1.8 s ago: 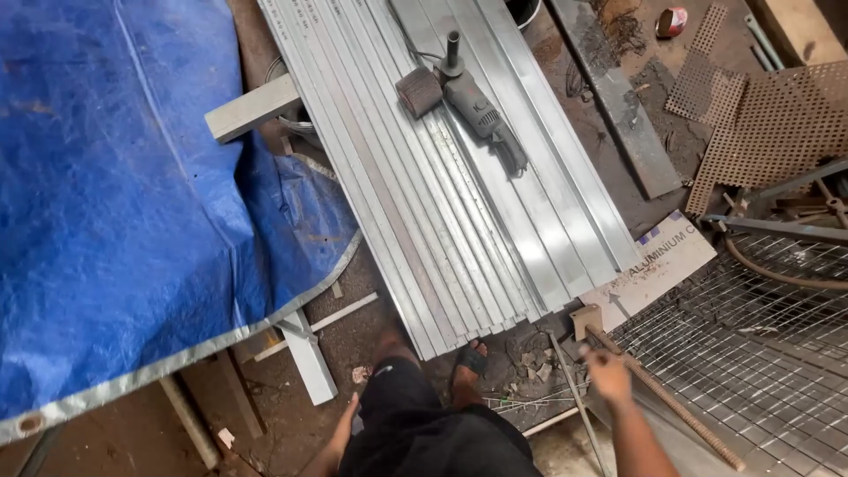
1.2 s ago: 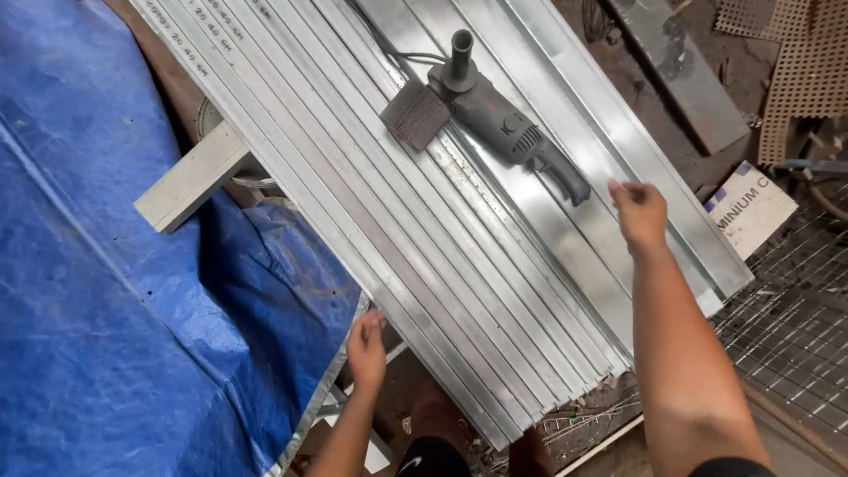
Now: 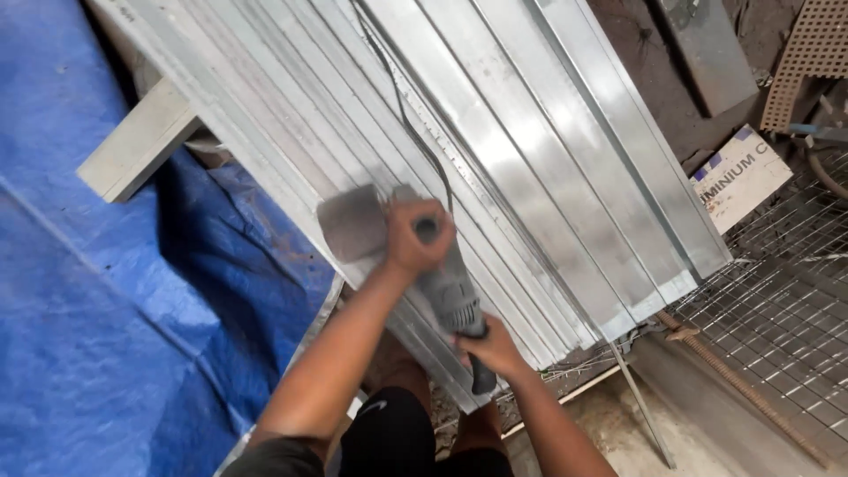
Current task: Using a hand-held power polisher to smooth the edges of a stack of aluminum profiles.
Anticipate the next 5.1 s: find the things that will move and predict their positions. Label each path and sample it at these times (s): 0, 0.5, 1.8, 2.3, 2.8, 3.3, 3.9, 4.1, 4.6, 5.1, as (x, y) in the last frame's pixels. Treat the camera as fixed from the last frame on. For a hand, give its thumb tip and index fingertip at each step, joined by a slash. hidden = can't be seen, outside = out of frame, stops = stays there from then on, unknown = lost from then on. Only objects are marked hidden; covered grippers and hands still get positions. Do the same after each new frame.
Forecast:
grey power polisher with drum: (440, 274) (433, 374) outside outside outside outside outside (506, 474) (501, 436) (509, 448)
black power cord: (411, 133) (411, 133) (839, 303) (748, 303) (756, 338) (605, 383) (617, 413) stops
left hand: (449, 216)/(445, 229) (402, 320)/(395, 331) (309, 464)/outside (482, 456)/outside (455, 475)/outside outside outside (479, 446)/outside (492, 405)/(479, 443) (497, 406)/(486, 445)
right hand: (452, 342)/(456, 331) (478, 455)/(474, 443) outside (754, 296)/(731, 304) (776, 343)/(753, 344) (592, 440)/(555, 440) outside outside outside outside

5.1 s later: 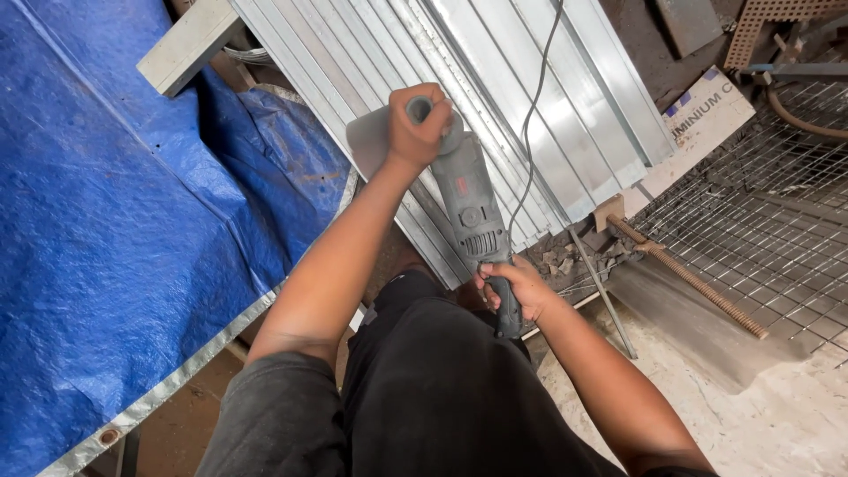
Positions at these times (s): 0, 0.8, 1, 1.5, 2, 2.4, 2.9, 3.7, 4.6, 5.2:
grey power polisher with drum: (461, 183) (455, 199) (453, 201) (472, 207) (547, 263) (533, 288) (503, 279) (473, 241) (502, 273) (521, 282)
left hand: (445, 103)/(437, 131) (443, 126)/(434, 152) (440, 130)/(433, 155) (457, 144)/(452, 164) (542, 219)/(540, 229) (520, 244)/(517, 260) (485, 237)/(481, 255) (470, 198)/(461, 211) (492, 233)/(488, 245) (514, 246)/(509, 261)
right hand: (482, 268)/(482, 284) (483, 274)/(475, 287) (478, 288)/(475, 284) (497, 292)/(520, 258) (585, 328)/(595, 304) (573, 342)/(581, 322) (543, 330)/(552, 312) (510, 297)/(523, 279) (540, 320)/(550, 303) (560, 333)/(571, 316)

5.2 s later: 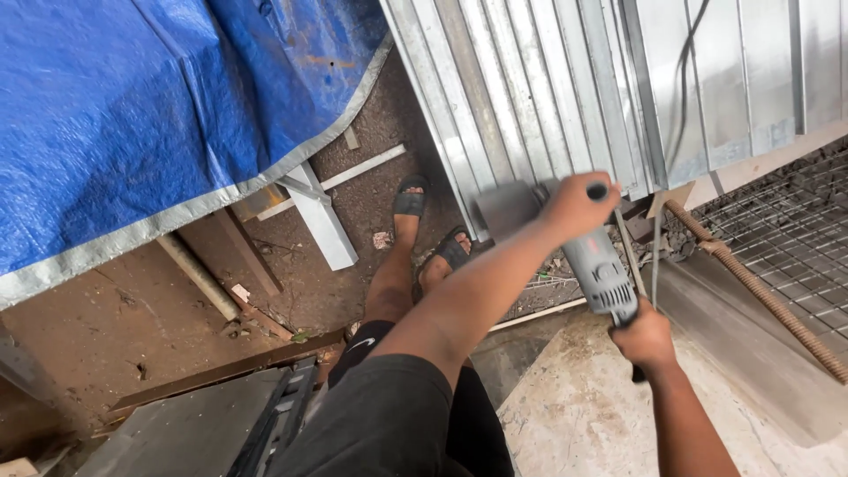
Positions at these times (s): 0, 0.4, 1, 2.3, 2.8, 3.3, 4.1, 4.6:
grey power polisher with drum: (587, 249) (588, 222) (581, 179) (601, 194) (595, 219) (591, 150) (627, 168) (635, 145)
left hand: (617, 187)/(603, 210) (612, 153)/(602, 172) (604, 102)/(598, 120) (632, 124)/(623, 138) (627, 153)/(613, 169) (635, 65)/(613, 88) (676, 89)/(658, 106) (692, 58)/(663, 79)
right hand: (609, 328)/(626, 309) (609, 307)/(626, 288) (601, 274)/(619, 249) (624, 282)/(638, 259) (615, 307)/(629, 285) (614, 246)/(623, 218) (641, 260)/(656, 240) (661, 238)/(664, 217)

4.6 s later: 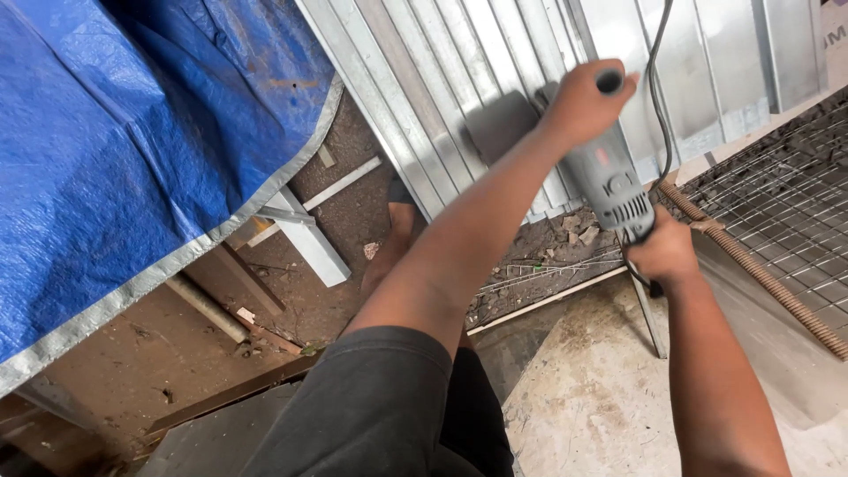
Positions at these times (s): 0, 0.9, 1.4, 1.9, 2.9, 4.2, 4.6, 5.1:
grey power polisher with drum: (596, 159) (580, 137) (651, 175) (654, 183) (686, 181) (691, 208) (631, 131) (605, 175)
left hand: (638, 73)/(611, 97) (612, 52)/(590, 72) (704, 100)/(684, 118) (704, 115)/(692, 133) (744, 111)/(718, 128) (753, 141)/(718, 158) (689, 36)/(669, 52) (644, 101)/(627, 120)
right hand: (636, 248)/(639, 223) (627, 226)/(629, 204) (682, 266)/(694, 233) (686, 279)/(690, 257) (719, 276)/(721, 247) (720, 305)/(721, 281) (663, 227)/(660, 201) (647, 264)/(646, 240)

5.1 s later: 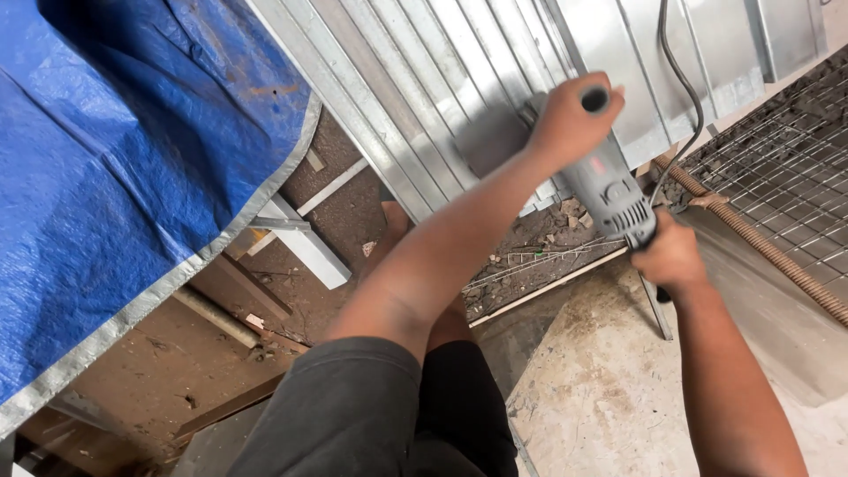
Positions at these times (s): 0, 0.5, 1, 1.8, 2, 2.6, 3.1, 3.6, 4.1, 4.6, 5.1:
grey power polisher with drum: (591, 168) (543, 197) (470, 158) (450, 172) (418, 105) (482, 189) (507, 210) (414, 88) outside (376, 24) (422, 116)
left hand: (622, 91)/(606, 113) (560, 126)/(551, 148) (457, 70)/(458, 90) (444, 79)/(443, 101) outside/(405, 12) (465, 113)/(461, 133) (512, 134)/(491, 157) outside outside outside (392, 7)/(379, 36)
right hand: (642, 255)/(641, 230) (581, 275)/(595, 252) (533, 236)/(540, 215) (494, 260)/(514, 233) (475, 206)/(491, 184) (544, 267)/(559, 234) (558, 292)/(571, 258) (478, 181)/(497, 161) (401, 88)/(420, 60) (453, 132)/(474, 110) (490, 215)/(509, 194)

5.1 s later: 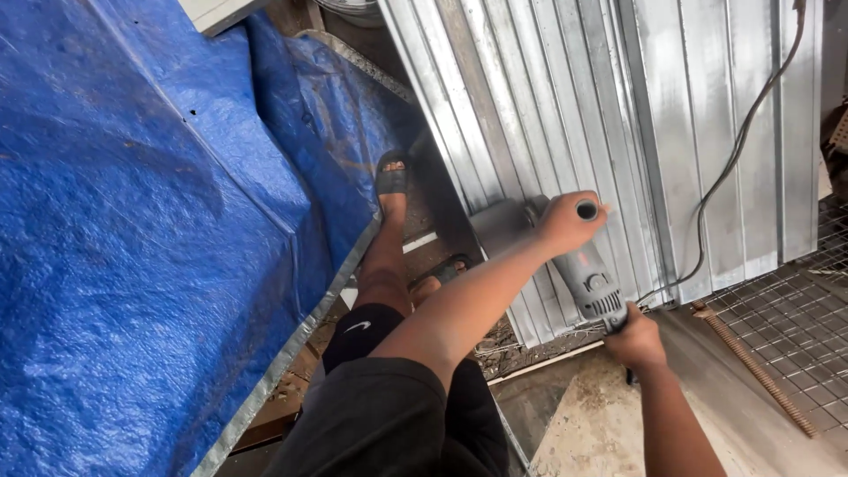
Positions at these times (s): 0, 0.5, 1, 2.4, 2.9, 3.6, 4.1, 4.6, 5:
grey power polisher with drum: (578, 261) (530, 140) (565, 209) (577, 189) (631, 309) (586, 169) (585, 123) (624, 262) (612, 249)
left hand: (602, 208)/(589, 223) (560, 56)/(539, 74) (600, 150)/(581, 168) (611, 123)/(601, 137) (665, 271)/(648, 281) (626, 100)/(614, 117) (626, 37)/(615, 58) (656, 211)/(643, 224) (652, 201)/(638, 211)
right hand: (607, 334)/(617, 318) (569, 227)/(573, 210) (592, 286)/(595, 265) (597, 269)/(608, 251) (657, 381)/(657, 355) (606, 251)/(614, 233) (609, 212)/(619, 194) (645, 332)/(652, 315) (632, 320)/(639, 304)

